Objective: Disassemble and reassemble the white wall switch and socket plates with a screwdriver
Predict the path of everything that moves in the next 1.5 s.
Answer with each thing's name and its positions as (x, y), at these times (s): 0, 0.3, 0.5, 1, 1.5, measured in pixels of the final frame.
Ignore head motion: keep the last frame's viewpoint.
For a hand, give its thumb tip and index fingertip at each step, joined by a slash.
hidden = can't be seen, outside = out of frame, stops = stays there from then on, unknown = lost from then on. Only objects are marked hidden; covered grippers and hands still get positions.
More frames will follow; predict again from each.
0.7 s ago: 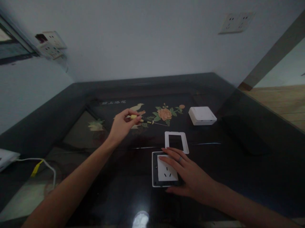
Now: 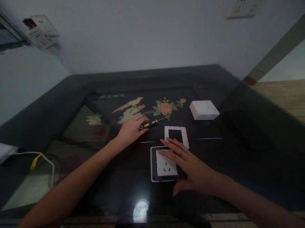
left hand: (147, 128)/(150, 122) (149, 130)/(150, 120) (149, 129)/(151, 119) (159, 140)/(167, 132) (164, 135)/(165, 127)
right hand: (170, 196)/(159, 153) (183, 149)/(177, 128) (183, 148)/(177, 129) (183, 150)/(179, 125) (185, 143)/(182, 130)

